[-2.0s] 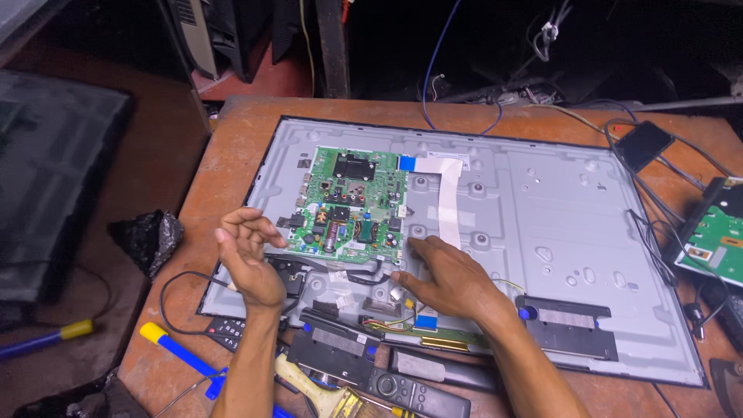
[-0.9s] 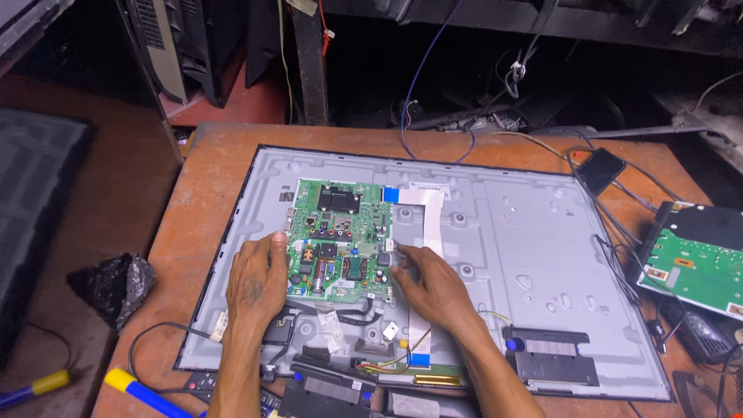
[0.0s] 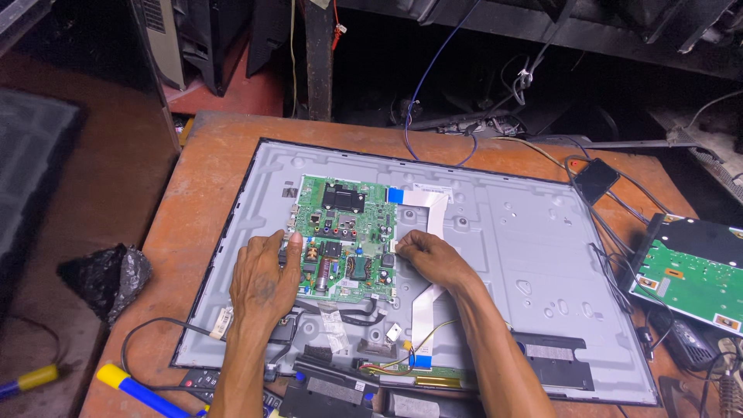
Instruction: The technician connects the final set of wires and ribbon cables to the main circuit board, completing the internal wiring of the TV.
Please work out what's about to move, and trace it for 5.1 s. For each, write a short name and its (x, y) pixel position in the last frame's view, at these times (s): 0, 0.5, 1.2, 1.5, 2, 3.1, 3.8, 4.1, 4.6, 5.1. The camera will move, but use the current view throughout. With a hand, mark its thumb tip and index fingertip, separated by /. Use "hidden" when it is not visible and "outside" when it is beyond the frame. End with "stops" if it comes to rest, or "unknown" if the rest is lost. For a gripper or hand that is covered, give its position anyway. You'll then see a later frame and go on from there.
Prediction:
green TV main circuit board: (342, 239) (343, 239) (342, 241) (341, 239) (343, 237) (339, 237) (333, 235) (342, 226) (379, 241) (443, 269)
left hand: (296, 240)/(282, 241) (299, 242)/(283, 241) (278, 236)/(283, 246) (272, 235)/(284, 242) (268, 230)/(284, 238) (266, 230)/(284, 240) (259, 226)/(274, 227) (269, 240)/(273, 220) (276, 310)/(290, 251) (344, 357)/(343, 282)
right hand: (403, 253)/(399, 259) (402, 256)/(400, 258) (409, 272)/(401, 263) (399, 268)/(395, 259) (403, 265)/(395, 257) (398, 272)/(393, 256) (386, 279)/(385, 258) (395, 283)/(394, 259) (443, 310)/(439, 278) (491, 345)/(492, 302)

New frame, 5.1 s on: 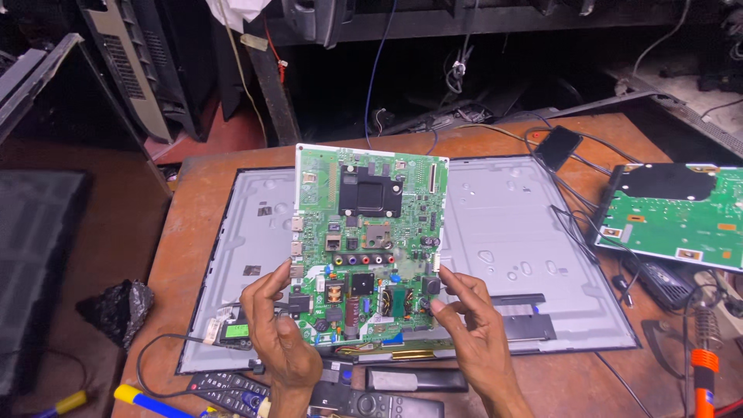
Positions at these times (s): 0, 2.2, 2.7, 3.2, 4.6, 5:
green TV main circuit board: (366, 246) hidden hidden (352, 347) (609, 281) (674, 242)

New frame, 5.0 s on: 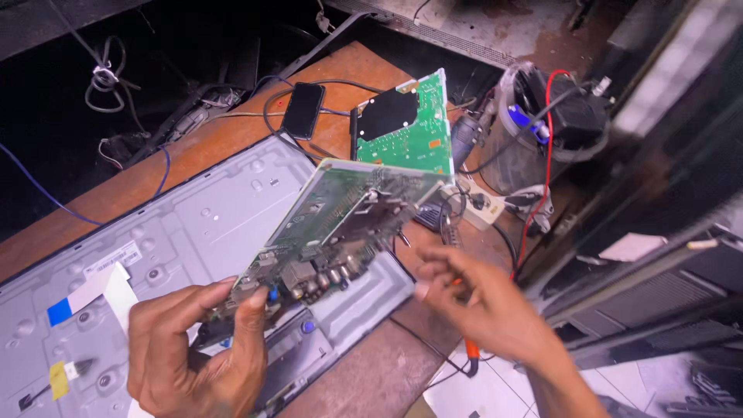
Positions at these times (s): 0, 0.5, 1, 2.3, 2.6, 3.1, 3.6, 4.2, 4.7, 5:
green TV main circuit board: (331, 238) (314, 148) (344, 119) (298, 163) (242, 185) (259, 183) (227, 203) (273, 163) (275, 124) (285, 139)
green circuit board with black edge strip: (403, 125) (403, 125) (406, 141) (415, 150) (431, 145) (453, 121) (456, 149) (455, 156) (438, 131) (426, 132)
left hand: (253, 285)/(222, 291) (261, 210)/(237, 210) (290, 193)/(266, 186) (237, 238)/(208, 246) (195, 256)/(164, 265) (221, 246)/(194, 251) (197, 265)/(168, 273) (270, 205)/(256, 205) (307, 213)/(301, 200) (314, 205)/(308, 194)
right hand: (423, 298)/(417, 258) (442, 208)/(442, 208) (437, 186)/(444, 201) (462, 219)/(451, 217) (494, 253)/(483, 241) (520, 268)/(512, 247) (532, 318)/(520, 292) (555, 367)/(529, 338) (530, 309)/(518, 283) (524, 283)/(517, 263)

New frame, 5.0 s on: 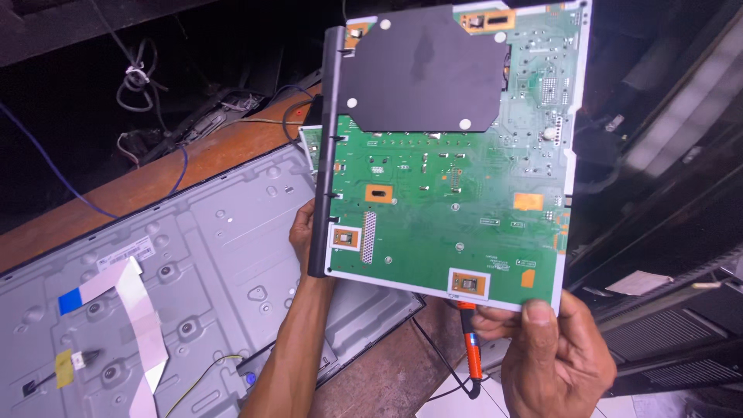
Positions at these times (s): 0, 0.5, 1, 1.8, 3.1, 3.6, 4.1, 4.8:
green TV main circuit board: (310, 151) (297, 139) (322, 163) (368, 205) stops
green circuit board with black edge strip: (448, 157) (413, 162) (400, 192) (205, 336) (74, 379) (111, 352) (163, 328) (169, 294)
left hand: (330, 216)/(324, 205) (312, 234)/(318, 234) (65, 264)/(83, 230) outside/(95, 358) outside outside (50, 396)/(57, 356) (67, 361)/(63, 322)
right hand: (540, 312)/(532, 292) (505, 314)/(494, 296) (491, 325)/(486, 303) outside outside/(209, 415) (260, 393)/(251, 392) (294, 391)/(285, 371) (296, 364)/(293, 331)

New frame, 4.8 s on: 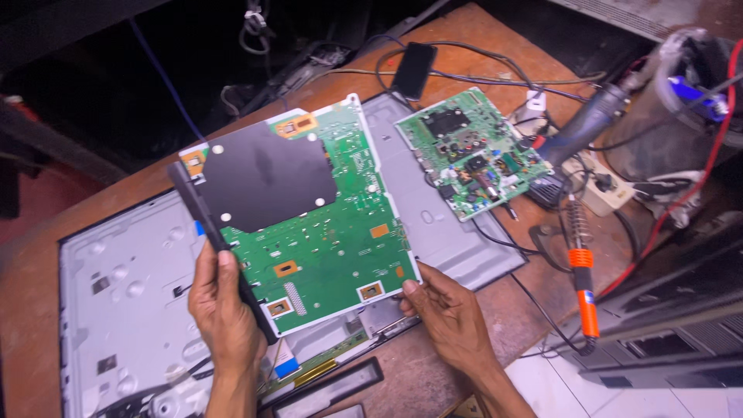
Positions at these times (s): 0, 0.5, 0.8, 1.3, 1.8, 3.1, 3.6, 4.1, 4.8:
green circuit board with black edge strip: (298, 215) (263, 244) (249, 255) (242, 279) (142, 353) (215, 330) (201, 316) (166, 295) (68, 303)
left hand: (226, 260)/(217, 229) (183, 288)/(184, 255) (170, 297)/(177, 260) (145, 321)/(151, 282) outside/(5, 386) outside/(68, 369) (85, 370)/(113, 323) (51, 381)/(104, 327) (116, 344)/(183, 299)
right hand: (408, 292)/(400, 265) (372, 315)/(365, 284) (358, 326)/(353, 290) (351, 314)/(347, 274) (293, 350)/(284, 305) (354, 333)/(355, 285) (307, 361)/(329, 285) (259, 284)/(274, 250) (165, 257)/(90, 221)

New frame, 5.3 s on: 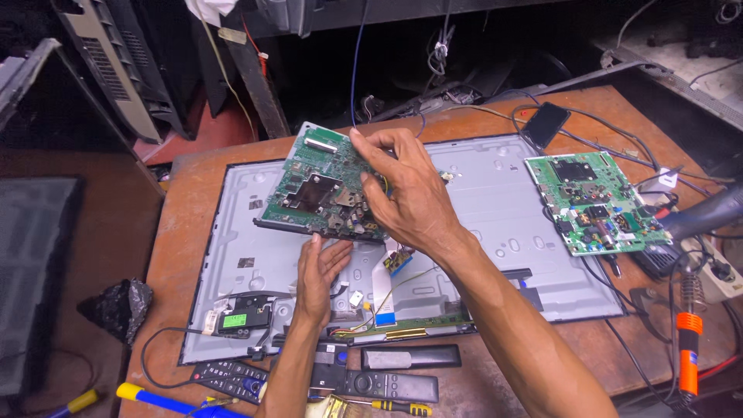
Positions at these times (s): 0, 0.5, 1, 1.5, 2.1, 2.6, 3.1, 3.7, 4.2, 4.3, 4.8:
green circuit board with black edge strip: (327, 186) (338, 184) (332, 190) (339, 190) (342, 239) (336, 232) (309, 219) (295, 224) (293, 228) (295, 230) (298, 234)
left hand: (316, 241)/(332, 244) (324, 245)/(324, 238) (332, 247)/(327, 238) (310, 258)/(305, 241) (276, 246)/(272, 237) (277, 233)/(274, 228) (256, 235)/(248, 228) (245, 243)/(238, 237) (244, 246)/(238, 242) (246, 248)/(240, 243) (251, 246)/(249, 244)
right hand: (369, 181)/(349, 137) (383, 182)/(368, 139) (390, 196)/(375, 153) (396, 238)/(418, 169) (376, 294)/(409, 235) (370, 253)/(395, 224) (346, 224)/(365, 204) (327, 220)/(343, 208) (326, 226)/(339, 216) (326, 227)/(341, 219) (338, 277)/(353, 251)

